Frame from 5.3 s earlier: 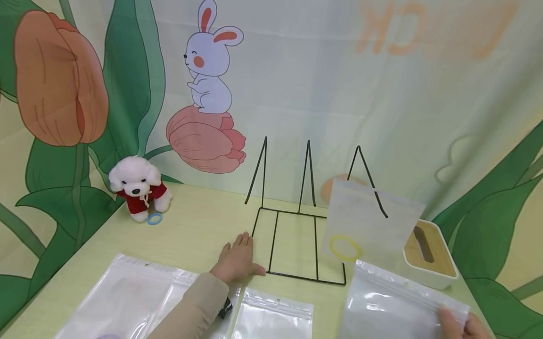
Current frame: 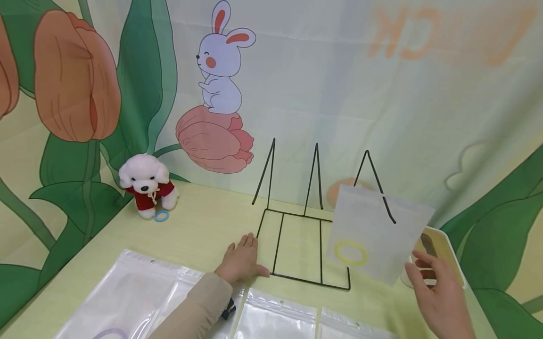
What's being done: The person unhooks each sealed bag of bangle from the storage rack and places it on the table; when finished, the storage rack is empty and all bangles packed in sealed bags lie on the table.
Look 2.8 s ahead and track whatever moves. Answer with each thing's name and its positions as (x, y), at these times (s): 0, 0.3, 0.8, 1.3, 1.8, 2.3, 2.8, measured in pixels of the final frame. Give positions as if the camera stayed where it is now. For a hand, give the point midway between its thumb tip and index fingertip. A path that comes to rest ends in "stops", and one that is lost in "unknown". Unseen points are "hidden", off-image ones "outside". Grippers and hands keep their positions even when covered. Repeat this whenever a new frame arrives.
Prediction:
sealed bag with yellow bangle: (378, 234) (377, 233) (377, 234) (380, 236) (382, 242) (389, 261) hidden
right hand: (399, 250) (401, 238) (398, 230) (402, 228) (403, 224) (410, 227) unknown

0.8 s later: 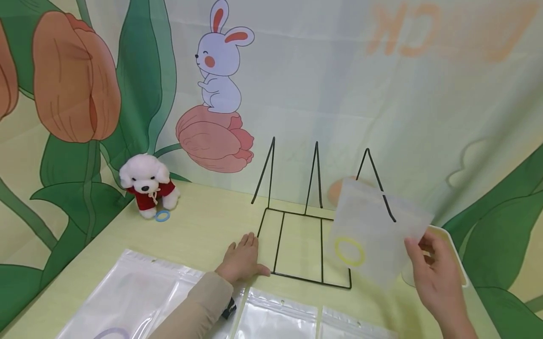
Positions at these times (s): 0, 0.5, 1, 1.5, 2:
sealed bag with yellow bangle: (378, 233) (381, 234) (383, 240) (390, 260) hidden
right hand: (399, 228) (403, 227) (403, 223) (411, 226) unknown

